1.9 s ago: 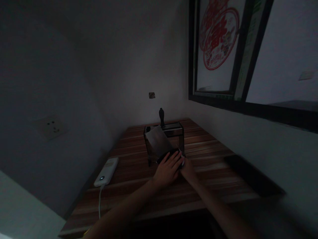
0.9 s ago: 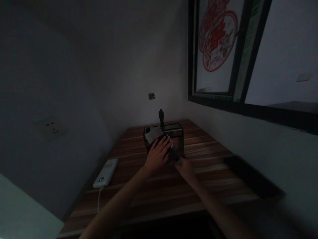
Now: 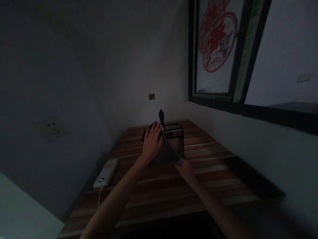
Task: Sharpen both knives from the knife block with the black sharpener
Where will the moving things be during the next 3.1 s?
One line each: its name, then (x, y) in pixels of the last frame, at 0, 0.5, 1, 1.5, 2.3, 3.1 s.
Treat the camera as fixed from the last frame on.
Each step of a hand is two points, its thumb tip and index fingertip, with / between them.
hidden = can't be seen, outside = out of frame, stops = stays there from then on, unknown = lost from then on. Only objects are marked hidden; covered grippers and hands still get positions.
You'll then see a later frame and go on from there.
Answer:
steel cleaver: (166, 151) (171, 154) (161, 145) (161, 145) (169, 153) (162, 148)
black knife sharpener: (152, 131) (158, 140) (170, 157) (169, 158) (157, 138) (148, 128)
left hand: (161, 137)/(163, 127) (168, 151)/(171, 139) (178, 172)/(184, 161) (177, 173)/(183, 161) (164, 150)/(169, 140) (147, 134)/(148, 125)

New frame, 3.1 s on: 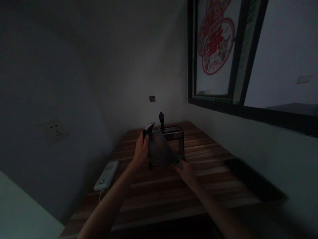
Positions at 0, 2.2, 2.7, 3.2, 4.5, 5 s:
steel cleaver: (162, 149) (195, 93) (184, 97) (177, 100) (169, 109) (169, 114)
black knife sharpener: (148, 130) (172, 185) stops
left hand: (148, 135)/(148, 127) (171, 188)/(178, 179) unknown
right hand: (174, 165)/(174, 164) (210, 87)/(203, 92) unknown

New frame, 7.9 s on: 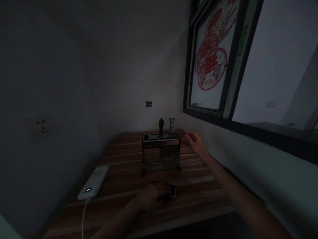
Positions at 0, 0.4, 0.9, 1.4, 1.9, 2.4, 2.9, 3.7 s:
steel cleaver: (168, 148) (168, 148) (168, 148) (168, 148) (169, 148) (169, 149) (183, 140) (198, 142)
black and steel knife block: (161, 152) (161, 152) (161, 152) (161, 152) (162, 150) (162, 151) (175, 143) (192, 145)
left hand: (166, 202)/(175, 195) (166, 196)/(174, 187) (159, 179)/(164, 172) (142, 147)/(138, 138) (147, 150)/(147, 138) (147, 150)/(146, 137) (162, 140)/(161, 128) (180, 144)/(177, 133)
right hand: (185, 137)/(185, 138) (179, 164)/(178, 170) (182, 164)/(180, 163) (186, 148)/(186, 142) (178, 149)/(174, 140) (177, 147)/(174, 140) (191, 137)/(188, 133) (207, 139)/(204, 138)

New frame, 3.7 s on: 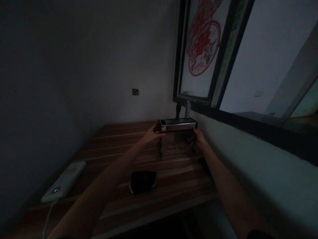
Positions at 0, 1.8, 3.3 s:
black knife sharpener: (143, 182) (143, 182) (170, 172)
left hand: (164, 135)/(162, 124) (154, 140)/(151, 130) (160, 170)/(160, 164)

